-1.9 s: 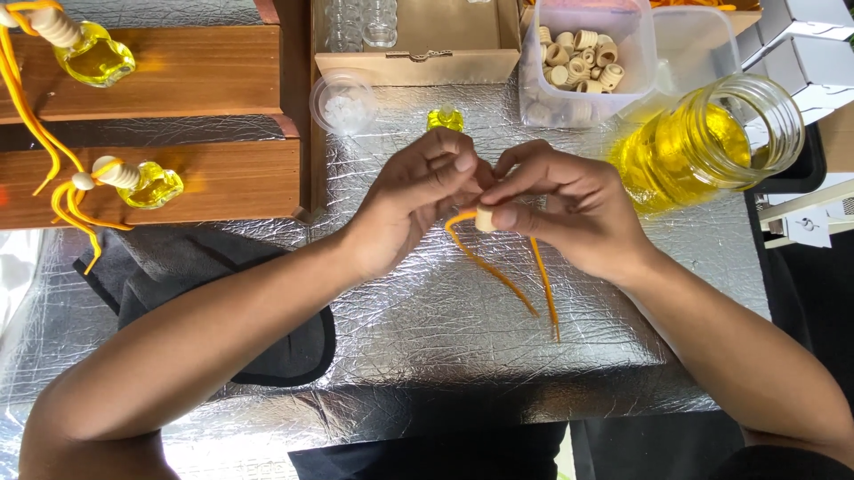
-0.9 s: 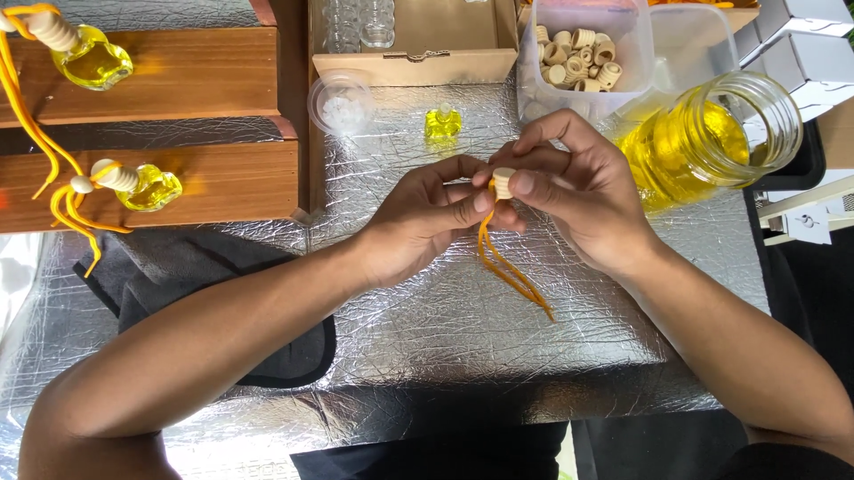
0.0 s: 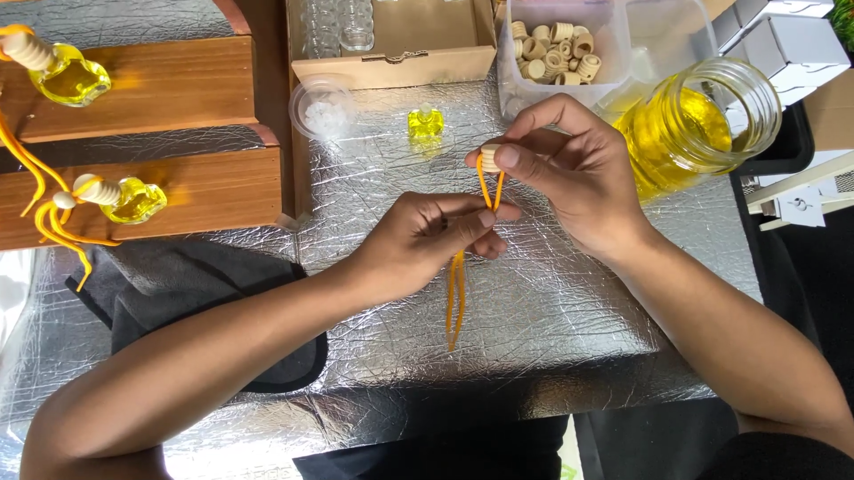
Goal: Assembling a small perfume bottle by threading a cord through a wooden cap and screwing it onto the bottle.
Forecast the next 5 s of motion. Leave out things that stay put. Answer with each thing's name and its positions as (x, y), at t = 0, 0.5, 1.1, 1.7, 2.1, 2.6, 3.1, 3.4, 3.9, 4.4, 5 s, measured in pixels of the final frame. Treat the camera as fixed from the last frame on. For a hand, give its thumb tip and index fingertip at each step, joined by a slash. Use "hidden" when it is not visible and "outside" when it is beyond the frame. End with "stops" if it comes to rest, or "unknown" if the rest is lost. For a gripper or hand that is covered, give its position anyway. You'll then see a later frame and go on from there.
ribbed wooden bottle cap: (490, 159) (500, 147) (526, 114) (543, 96) (547, 95) (545, 94) (544, 96) (540, 100) (507, 130) (472, 168) (469, 170)
orange cord: (460, 256) (496, 235) (502, 235) (513, 231) (516, 229) (515, 226) (514, 227) (512, 227) (513, 233) (484, 248) (484, 246)
left hand: (488, 223)/(515, 212) (502, 255)/(516, 254) (503, 279)/(515, 266) (507, 304)/(513, 291) (504, 305)/(509, 291) (502, 306)/(510, 295) (504, 304)/(503, 302) (505, 305)/(503, 303) (486, 241)/(501, 216) (458, 176)/(456, 167) (456, 176)/(456, 168)
right hand: (499, 156)/(513, 141) (510, 148)/(522, 131) (534, 112)/(550, 103) (557, 92)/(571, 87) (562, 89)/(576, 84) (561, 89)/(575, 83) (559, 90)/(572, 82) (551, 93)/(570, 87) (517, 126)/(529, 119) (479, 167)/(487, 157) (477, 170)/(482, 160)

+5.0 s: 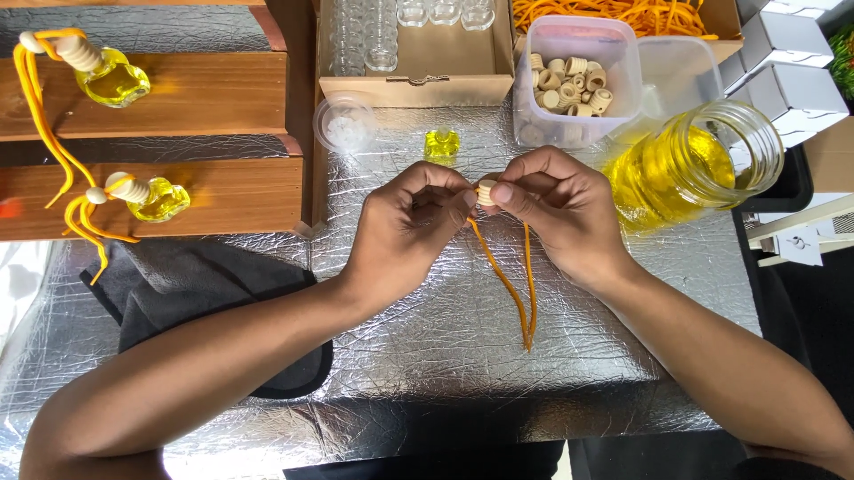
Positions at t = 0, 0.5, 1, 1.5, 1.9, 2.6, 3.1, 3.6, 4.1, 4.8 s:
ribbed wooden bottle cap: (486, 192) (486, 195) (481, 230) (497, 207) (509, 182) (555, 137) (565, 120) (575, 116) (579, 114) (484, 200)
orange cord: (496, 267) (482, 267) (486, 284) (498, 271) (484, 271) (518, 245) (525, 241) (530, 239) (536, 239) (487, 272)
left hand: (474, 197)/(474, 190) (455, 183)/(456, 180) (479, 213)/(488, 178) (493, 230)/(505, 195) (496, 242)/(513, 226) (512, 294)/(521, 280) (515, 317)/(519, 300) (512, 320)/(512, 313) (513, 333)/(511, 328) (472, 188)/(479, 175)
right hand: (493, 192)/(499, 183) (492, 194)/(499, 184) (492, 229)/(497, 221) (504, 209)/(513, 196) (517, 187)/(528, 174) (569, 136)/(579, 126) (582, 119)/(592, 115) (596, 114)/(602, 109) (599, 113)/(609, 107) (487, 193)/(491, 183)

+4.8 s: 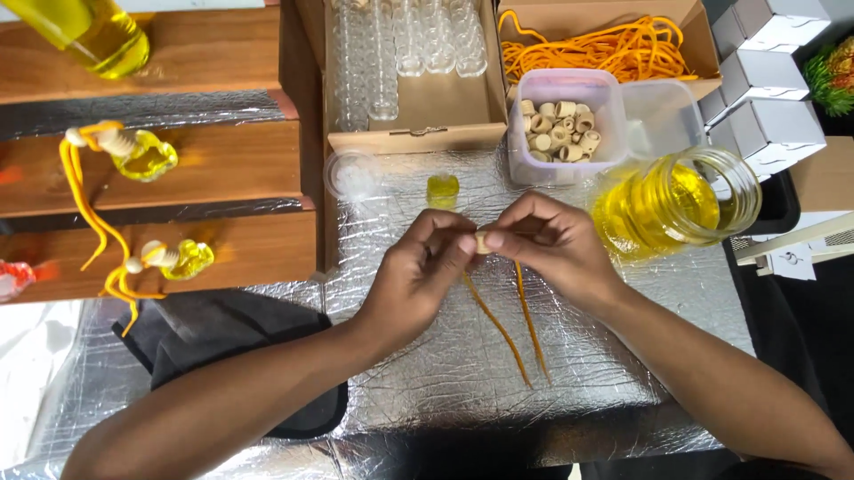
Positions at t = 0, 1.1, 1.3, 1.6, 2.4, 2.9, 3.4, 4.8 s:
orange cord: (488, 312) (529, 284) stops
left hand: (471, 243)/(477, 227) (501, 343)/(536, 339) (499, 341)/(531, 339) (492, 337)/(522, 343) (490, 337)/(514, 347) (486, 339)/(514, 346) (487, 342)/(515, 344) (495, 344)/(517, 337)
right hand: (485, 243)/(488, 234) (515, 239)/(510, 227) (590, 182)/(597, 180) (598, 124)/(607, 156) (583, 139)/(566, 129) (591, 137)/(564, 122) (605, 160)/(568, 130) (584, 127)/(581, 125)

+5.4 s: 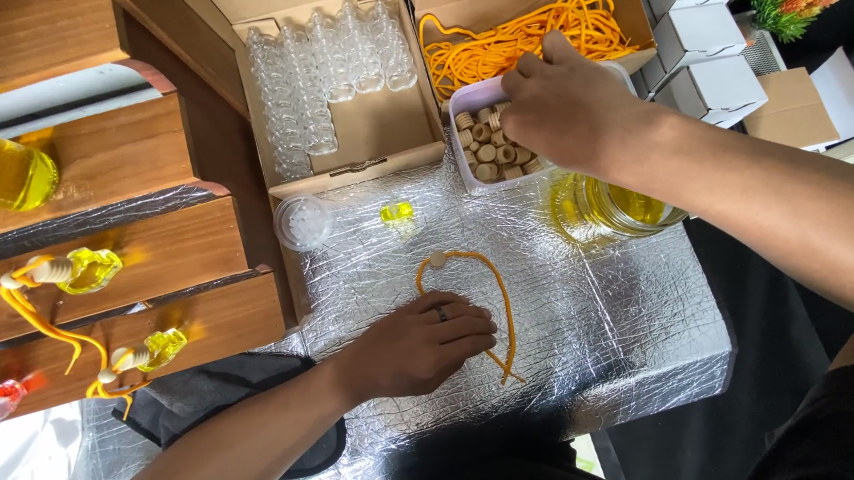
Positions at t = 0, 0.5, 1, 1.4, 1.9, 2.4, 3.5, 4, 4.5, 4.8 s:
orange cord: (500, 281) (500, 281) (500, 281) (417, 273) (448, 261) (434, 296) (438, 256) (436, 263) stops
small wooden bead: hidden hidden (436, 298) (453, 273) (467, 217) (446, 230) hidden hidden hidden hidden
left hand: (475, 352)/(493, 344) (471, 355)/(491, 346) (475, 356)/(516, 351) (456, 342)/(478, 349) (427, 275)/(449, 272) (411, 261)/(450, 263) (418, 276)/(439, 262) (427, 285)/(447, 284) (430, 291)/(454, 287) (435, 294)/(453, 296)
right hand: (538, 127)/(534, 125) (527, 149)/(551, 156) (439, 310)/(440, 303) (455, 284)/(456, 264) (469, 226)/(474, 218) (446, 237)/(451, 233) (447, 256)/(443, 238) (441, 274)/(428, 256) (442, 271)/(439, 261) (437, 283)/(431, 271)

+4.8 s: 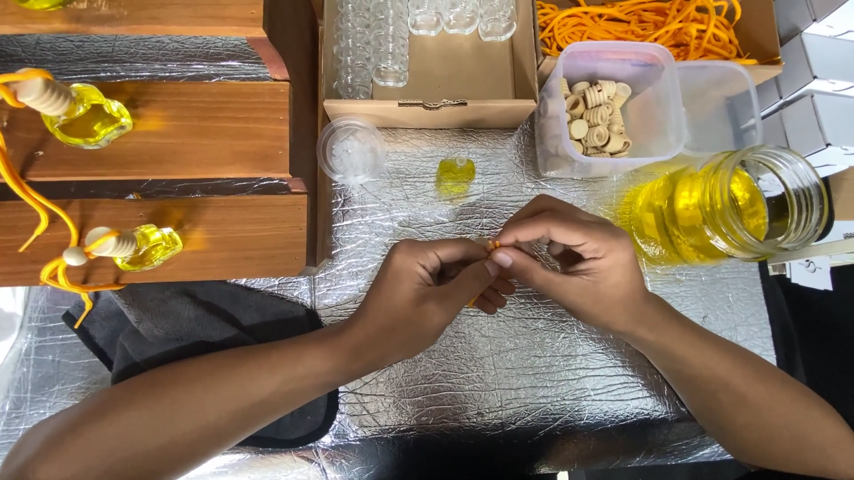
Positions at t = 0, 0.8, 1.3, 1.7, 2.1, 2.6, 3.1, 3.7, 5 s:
orange cord: (492, 248) (498, 275) (492, 276) (483, 277) (482, 274) (484, 273) (481, 274) (480, 274) (472, 281)
left hand: (500, 270)/(516, 279) (497, 260)/(486, 238) (486, 243)/(487, 228) (484, 243)/(490, 233) (482, 244)/(484, 236) (483, 249)/(488, 241) (483, 245)/(485, 241) (485, 249)/(480, 253) (487, 252)/(499, 241)
right hand: (497, 260)/(496, 244) (504, 251)/(503, 239) (507, 249)/(508, 212) (508, 254)/(519, 219) (516, 237)/(518, 214) (511, 242)/(511, 226) (511, 240)/(506, 225) (513, 246)/(511, 229) (500, 261)/(503, 232)

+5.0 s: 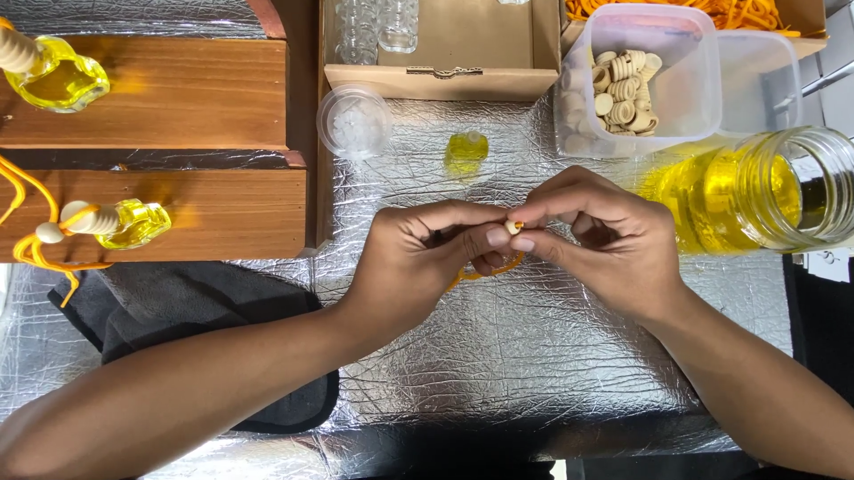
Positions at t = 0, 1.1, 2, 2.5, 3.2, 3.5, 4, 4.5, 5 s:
ribbed wooden bottle cap: hidden hidden hidden (484, 289) (490, 280) (484, 269) (518, 251) (516, 252) hidden
orange cord: (491, 271) (546, 218) (545, 230) (559, 210) (535, 215) (523, 207) (555, 199) (566, 190) (550, 208)
small wooden bead: (514, 225) hidden hidden hidden hidden hidden (523, 238) (531, 233) hidden
left hand: (502, 236)/(516, 225) (515, 258)/(524, 240) (517, 266)/(526, 247) (514, 263)/(521, 244) (516, 260)/(517, 249) (510, 246)/(506, 239) (525, 269)/(522, 235) (521, 273)/(526, 221) (520, 255)/(526, 249)
right hand: (515, 247)/(520, 215) (577, 196)/(574, 194) (548, 230)/(555, 223) (581, 218)/(580, 197) (549, 197)/(543, 197) (512, 237)/(503, 207) (539, 216)/(532, 207) (550, 206)/(544, 195) (530, 232)/(524, 220)

